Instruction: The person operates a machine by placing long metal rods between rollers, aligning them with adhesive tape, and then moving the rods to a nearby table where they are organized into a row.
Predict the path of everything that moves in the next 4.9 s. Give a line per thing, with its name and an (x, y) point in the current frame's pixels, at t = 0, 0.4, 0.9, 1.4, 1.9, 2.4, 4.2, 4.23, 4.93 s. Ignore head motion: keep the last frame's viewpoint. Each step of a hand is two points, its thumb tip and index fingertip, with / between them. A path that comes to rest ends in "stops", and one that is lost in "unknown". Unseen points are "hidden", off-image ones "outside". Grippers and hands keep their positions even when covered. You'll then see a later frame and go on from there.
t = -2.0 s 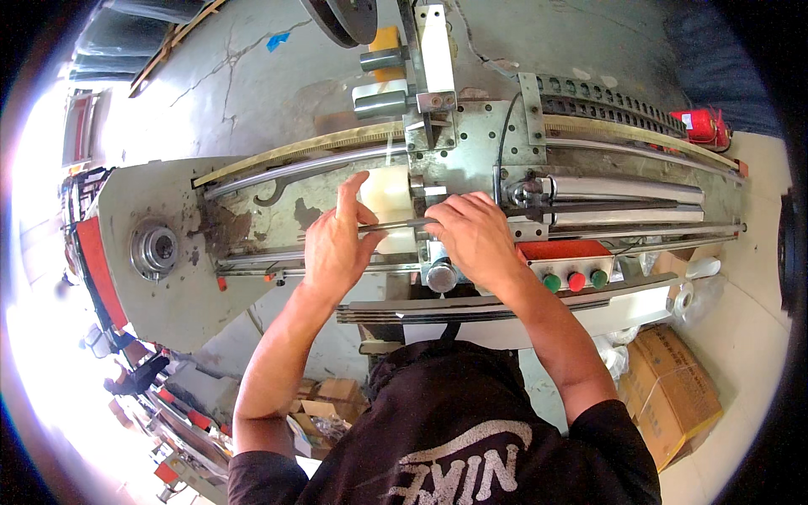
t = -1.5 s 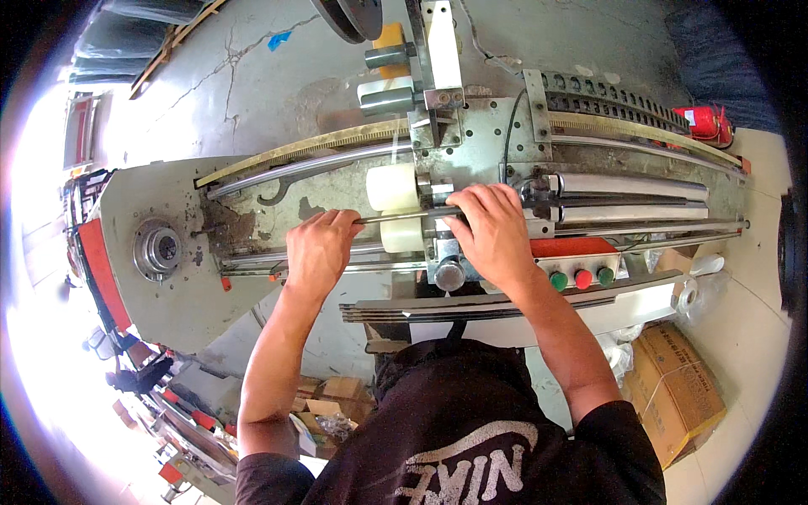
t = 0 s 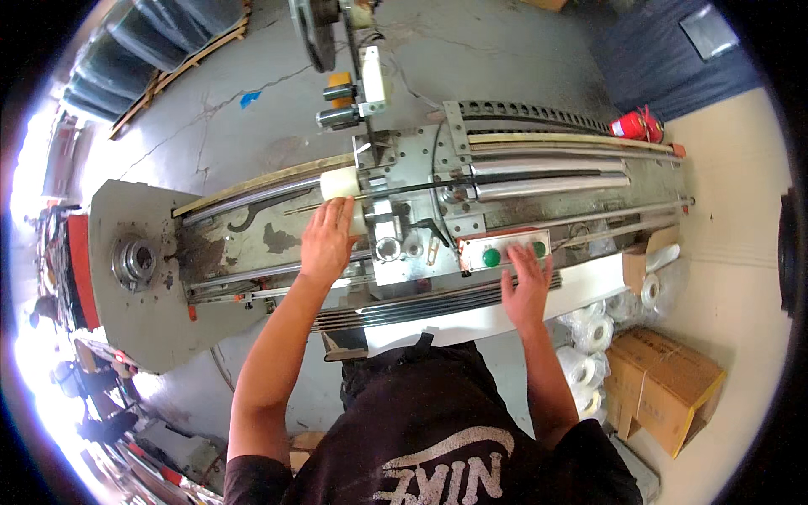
long dark metal rod: (442, 184) (434, 183) (447, 182) (371, 191) (359, 191) (360, 189) (332, 193) stops
left hand: (354, 239)/(352, 197) (358, 238)/(354, 196) (364, 226)/(364, 190) (281, 243)/(278, 209) (241, 254)/(235, 215) (246, 252)/(239, 216) (228, 242)/(223, 209) (229, 241)/(224, 209) (243, 239)/(236, 202)
right hand: (505, 274)/(510, 249) (436, 316)/(427, 297) (437, 320)/(429, 303) (389, 335)/(378, 318) (404, 271)/(413, 236) (490, 193)/(515, 161) (471, 196)/(484, 164) (471, 196)/(483, 164) (453, 202)/(465, 169)

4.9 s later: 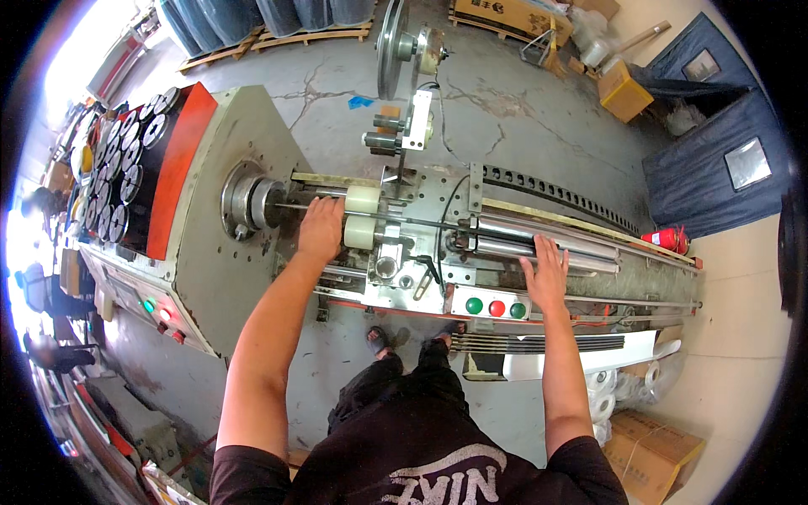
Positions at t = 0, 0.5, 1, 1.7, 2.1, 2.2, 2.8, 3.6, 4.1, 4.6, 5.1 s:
long dark metal rod: (429, 223) (419, 221) (408, 220) (396, 219) (392, 218) (391, 219) (390, 220) (382, 219) (389, 221) (391, 222) (410, 222)
left hand: (333, 234)/(341, 199) (333, 236)/(343, 203) (337, 227)/(344, 204) (339, 230)/(350, 202) (343, 224)/(351, 208) (343, 228)/(352, 205) (291, 226)/(296, 205) (321, 230)/(327, 212) (364, 239)/(372, 218) (302, 225)/(305, 212) (314, 229)/(314, 212)
right hand: (524, 259)/(538, 237) (511, 258)/(526, 234) (499, 258)/(515, 233) unknown

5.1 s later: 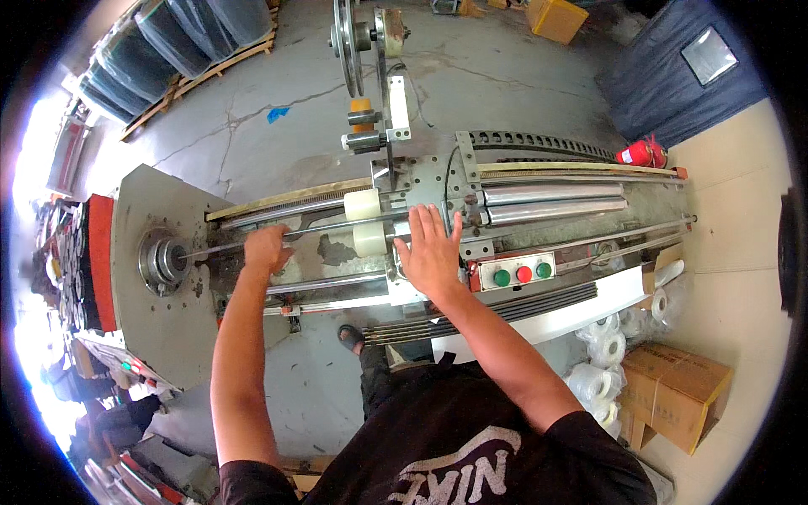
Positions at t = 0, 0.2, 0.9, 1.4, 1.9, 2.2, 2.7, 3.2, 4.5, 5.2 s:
small strip of clear adhesive tape: hidden hidden hidden hidden hidden hidden hidden hidden (454, 285) (386, 228)
left hand: (289, 252)/(285, 234) (319, 248)/(316, 227) (295, 255)/(294, 237) (308, 257)/(308, 229) (363, 246)/(361, 224) (370, 250)/(368, 227) (371, 247)/(367, 219) (371, 247)/(367, 219) (381, 219)/(373, 192) (385, 218)/(382, 214)
right hand: (399, 242)/(416, 211) (402, 241)/(418, 208) (393, 168)/(397, 177) (370, 187)/(382, 194) (376, 189)/(386, 193) (392, 167)/(391, 179) (414, 247)/(404, 257) (463, 286)/(456, 263) (452, 293)/(461, 282) (386, 236)/(398, 234)

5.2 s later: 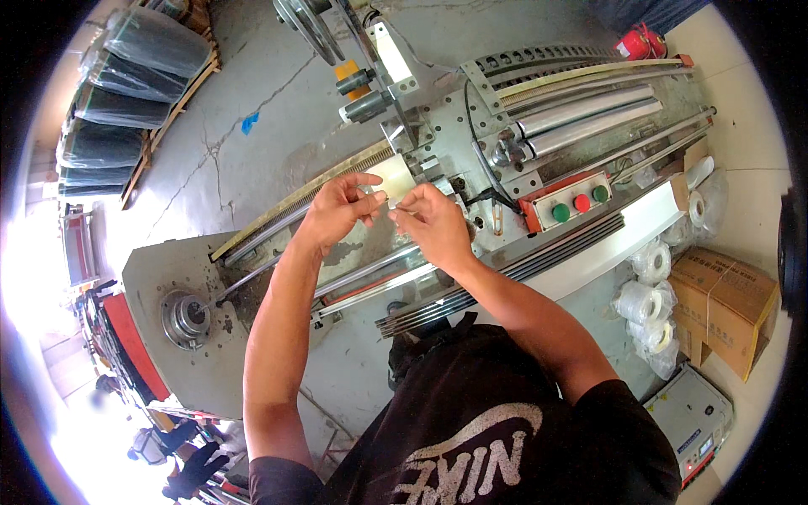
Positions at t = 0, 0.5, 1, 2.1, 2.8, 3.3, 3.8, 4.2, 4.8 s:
long dark metal rod: (385, 197) (382, 201) (381, 201) (384, 205) (387, 196) (390, 196) (392, 206) (383, 199) (502, 285)
small strip of clear adhesive tape: (390, 206) (389, 206) (380, 177) (378, 179) hidden hidden hidden hidden hidden
left hand: (384, 195)/(382, 190) (384, 196)/(384, 201) (375, 196)/(370, 197) (377, 197)/(362, 195) (384, 190)/(381, 189) (391, 199)/(383, 196) (396, 211)/(390, 206) (261, 274)/(253, 270) (386, 343)/(377, 331)
right hand: (393, 215)/(406, 208) (391, 220)/(402, 213) (396, 160)/(390, 168) (395, 165)/(383, 165) (420, 418)/(409, 421) (482, 231)/(478, 221) (372, 263)/(363, 250) (357, 202)/(352, 214) (598, 228)/(592, 231)

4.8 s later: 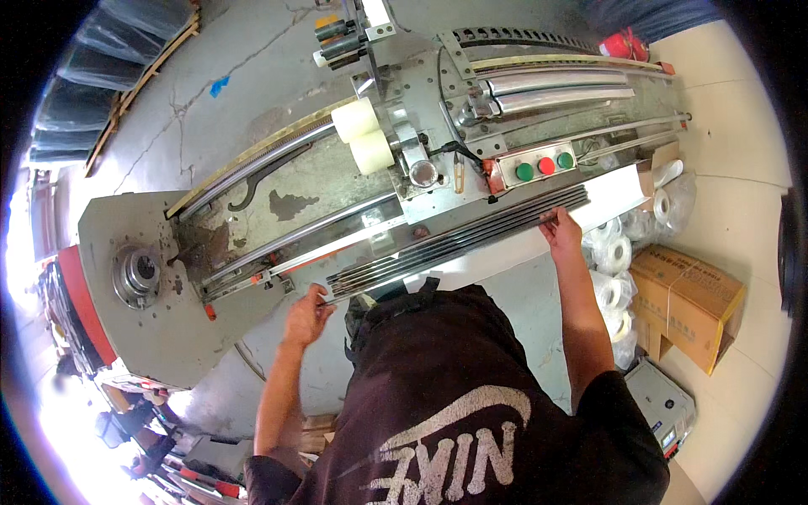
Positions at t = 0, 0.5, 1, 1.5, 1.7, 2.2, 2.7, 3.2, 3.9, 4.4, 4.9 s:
left hand: (332, 308)/(322, 295) (340, 291)/(320, 292) (332, 269)/(326, 262) (333, 260)/(340, 251) (334, 261)/(343, 252) (325, 275)/(334, 269) (380, 366)/(377, 367) (385, 404)/(384, 395) (307, 457)/(309, 450) (269, 496)/(267, 492) outside/(271, 500)
right hand: (558, 206)/(552, 208) (539, 222)/(543, 215) (530, 218)/(532, 217) (532, 212)/(536, 214) (533, 213)/(540, 214) (492, 238)/(490, 227) outside outside (279, 428)/(278, 420) (232, 463)/(233, 458) outside

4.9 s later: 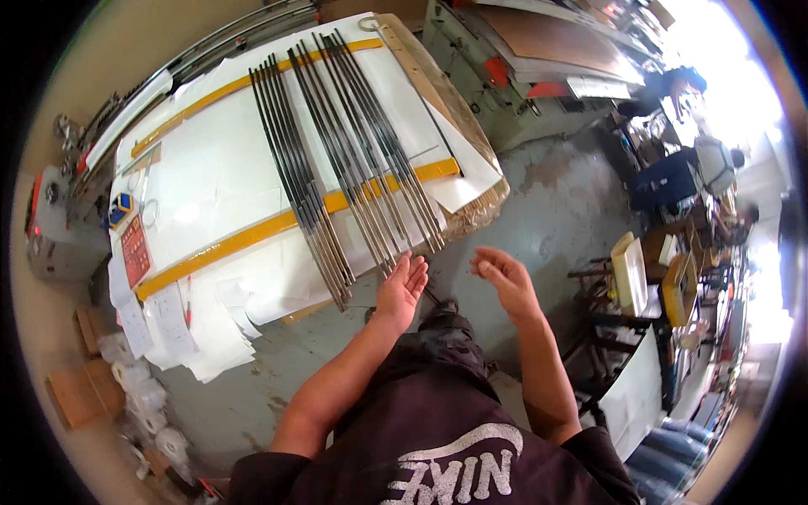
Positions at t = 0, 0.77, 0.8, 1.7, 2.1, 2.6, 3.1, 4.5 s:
bundle of black rods with metal ends: (381, 133) (373, 123) (374, 123) (377, 127) (360, 157) (223, 409) outside outside
left hand: (401, 259)/(410, 254) (409, 263)/(412, 259) (410, 262)/(413, 257) (444, 235)/(446, 242) (438, 290)/(437, 299) (346, 452)/(350, 449) outside outside
right hand: (482, 264)/(476, 252) (381, 117)/(374, 118) (378, 118)/(371, 119) (360, 107)/(353, 119) (350, 123)/(342, 129) (195, 350)/(192, 353) (210, 497)/(215, 500) outside

